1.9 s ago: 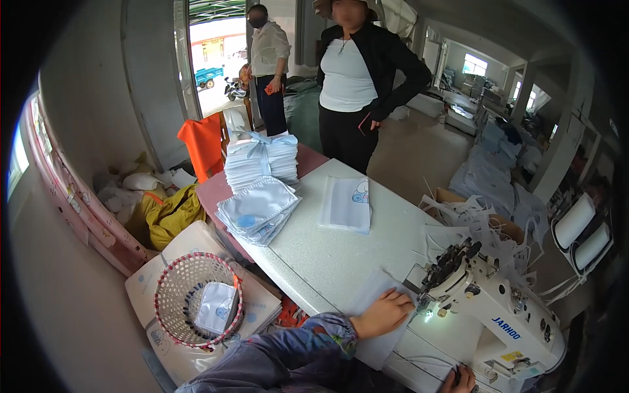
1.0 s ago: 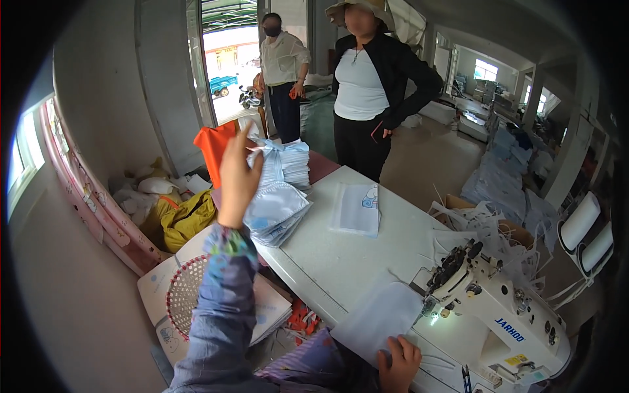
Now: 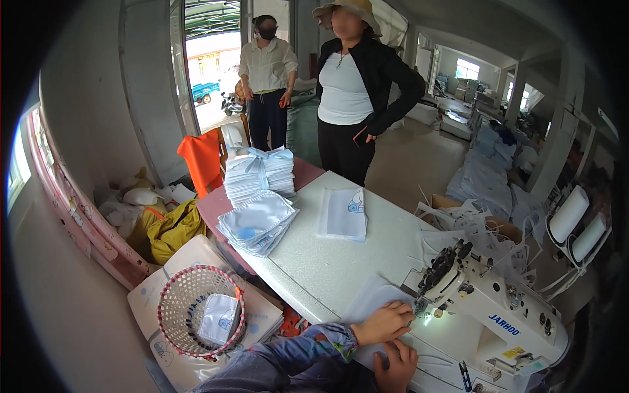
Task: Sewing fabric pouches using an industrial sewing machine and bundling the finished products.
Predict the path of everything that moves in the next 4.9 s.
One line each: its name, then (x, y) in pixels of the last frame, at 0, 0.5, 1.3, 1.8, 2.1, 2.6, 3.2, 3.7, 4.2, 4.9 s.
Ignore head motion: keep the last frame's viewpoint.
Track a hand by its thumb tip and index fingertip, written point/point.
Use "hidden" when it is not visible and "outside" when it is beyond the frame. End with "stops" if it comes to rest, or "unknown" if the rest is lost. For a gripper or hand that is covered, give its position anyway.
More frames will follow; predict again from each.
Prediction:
left hand: (407, 329)/(412, 319) (317, 278)/(318, 256) unknown
right hand: (378, 355)/(387, 343) (374, 354)/(385, 343) (379, 346)/(385, 335) (378, 349)/(387, 338) (376, 352)/(385, 341) (374, 351)/(383, 340) (410, 327)/(412, 319) (420, 314)/(421, 316) (424, 323)/(425, 324) (407, 326)/(411, 315)

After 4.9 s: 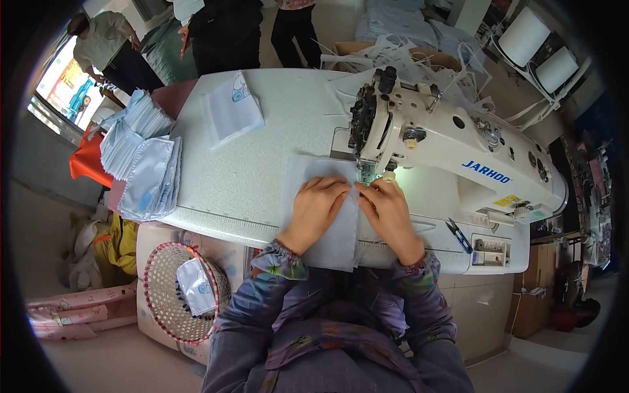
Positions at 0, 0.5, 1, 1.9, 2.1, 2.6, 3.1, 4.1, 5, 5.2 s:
plain pale blue satin pouch: (321, 212) (327, 209) (328, 211) (333, 207) (336, 210) (325, 211) (321, 210) (324, 205) stops
dark thread snips: (458, 236) (458, 236) (458, 236) (458, 239) (458, 245) (460, 231) (460, 231) (360, 188) (447, 221) (447, 218)
left hand: (343, 196)/(347, 188) (345, 195)/(345, 191) (313, 185)/(314, 181) (358, 195)/(358, 185) (359, 197)/(360, 185) (348, 199)/(354, 184) (348, 197)/(352, 183) (335, 179)/(330, 176) (322, 223)/(322, 209) (335, 261)/(345, 243)
right hand: (362, 200)/(360, 186) (360, 205)/(359, 187) (362, 209)/(363, 193) (457, 237)/(459, 228) (447, 231)/(453, 221) (349, 265)/(351, 241) (344, 264)/(348, 241) (361, 194)/(367, 180) (443, 225)/(451, 210) (449, 226)/(455, 214)

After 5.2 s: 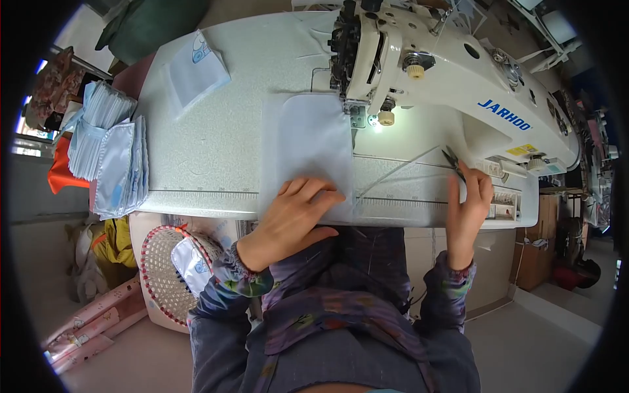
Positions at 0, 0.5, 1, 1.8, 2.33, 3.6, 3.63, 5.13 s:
plain pale blue satin pouch: (309, 157) (310, 158) (308, 158) (308, 158) (307, 156) (299, 100) (301, 98) (289, 152)
left hand: (331, 223)/(340, 201) (332, 220)/(341, 209) (323, 229)/(340, 212) (322, 229)/(341, 208) (321, 228)/(338, 210) (319, 165)/(337, 150) (319, 162)/(337, 148) (335, 162)/(337, 139)
right hand: (458, 174)/(466, 161) (354, 231)/(353, 218) (378, 220)/(379, 210) (371, 220)/(373, 212) (366, 207)/(367, 194) (361, 152)/(352, 136) (362, 152)/(351, 137) (355, 156)/(352, 137)

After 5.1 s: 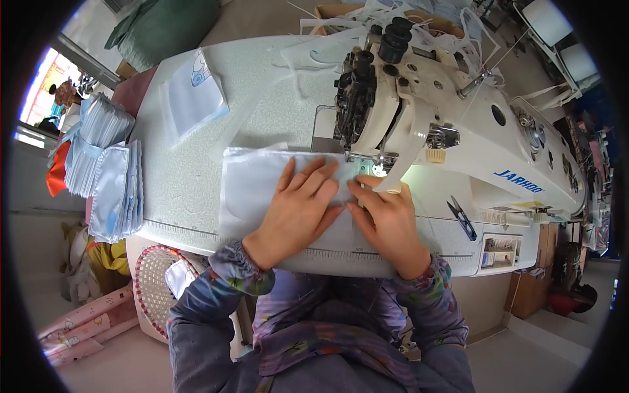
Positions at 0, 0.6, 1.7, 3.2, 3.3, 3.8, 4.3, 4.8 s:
plain pale blue satin pouch: (287, 196) (297, 194) (289, 187) (295, 167) (297, 160) (295, 137) (282, 142) (320, 222)
left hand: (335, 209)/(337, 185) (291, 163)/(292, 123) (191, 272)/(174, 255) (297, 188)/(300, 142) (299, 180)/(302, 135) (303, 152)/(309, 117) (303, 162)/(334, 154) (339, 206)/(346, 173)
right hand: (355, 204)/(354, 184) (357, 207)/(355, 185) (362, 211)/(359, 186) (370, 203)/(354, 187) (369, 200)/(354, 184) (370, 194)/(356, 175) (367, 193)/(359, 174) (356, 203)/(355, 183)

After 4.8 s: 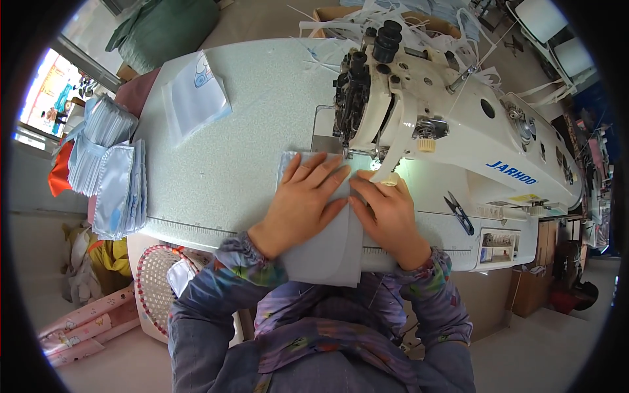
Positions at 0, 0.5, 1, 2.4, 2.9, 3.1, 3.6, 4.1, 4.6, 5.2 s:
plain pale blue satin pouch: (320, 218) (321, 210) (316, 202) (293, 138) (288, 146) (289, 155) (287, 162) (285, 137) (281, 120) (152, 154)
left hand: (338, 203)/(344, 170) (339, 196)/(346, 168) (264, 246)/(288, 221) (304, 186)/(326, 175) (306, 193)/(329, 180) (318, 197)/(338, 182) (316, 208)/(336, 196) (318, 178)/(335, 170) (244, 112)/(246, 98) (119, 194)/(116, 179)
right hand: (355, 200)/(354, 180) (356, 199)/(355, 178) (347, 205)/(348, 177) (349, 207)/(349, 178) (363, 193)/(360, 172) (411, 174)/(411, 166) (375, 198)/(359, 179) (371, 196)/(355, 177) (374, 186)/(365, 169) (378, 181)/(371, 167)

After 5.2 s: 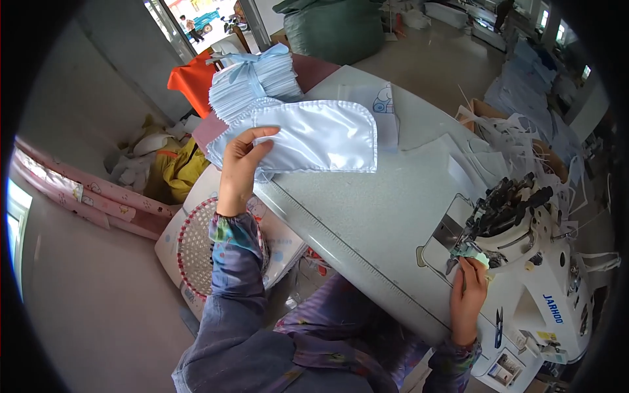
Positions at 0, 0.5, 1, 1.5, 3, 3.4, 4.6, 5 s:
plain pale blue satin pouch: (314, 137) (312, 152) (296, 161) (341, 117) (248, 134) stops
folded fabric with blue cartoon print: (375, 108) (375, 108) (375, 108) (375, 108) (361, 108) (396, 238) (400, 283) (400, 284)
dark thread snips: (499, 328) (503, 329) (411, 214) (392, 227) (488, 323) stops
left hand: (267, 144)/(274, 130) (258, 160)/(266, 147) (245, 165)/(254, 154) (306, 185)/(294, 146) (357, 122)/(357, 118) (369, 290)/(402, 277) (429, 250)/(422, 239) (427, 250)/(426, 237)
right hand: (463, 275)/(465, 261) (500, 327)/(506, 323) (409, 222)/(418, 221) (369, 220)/(372, 225) (478, 336)/(489, 328) (413, 299)/(420, 277) (401, 304)/(428, 281) (402, 306)/(425, 283)

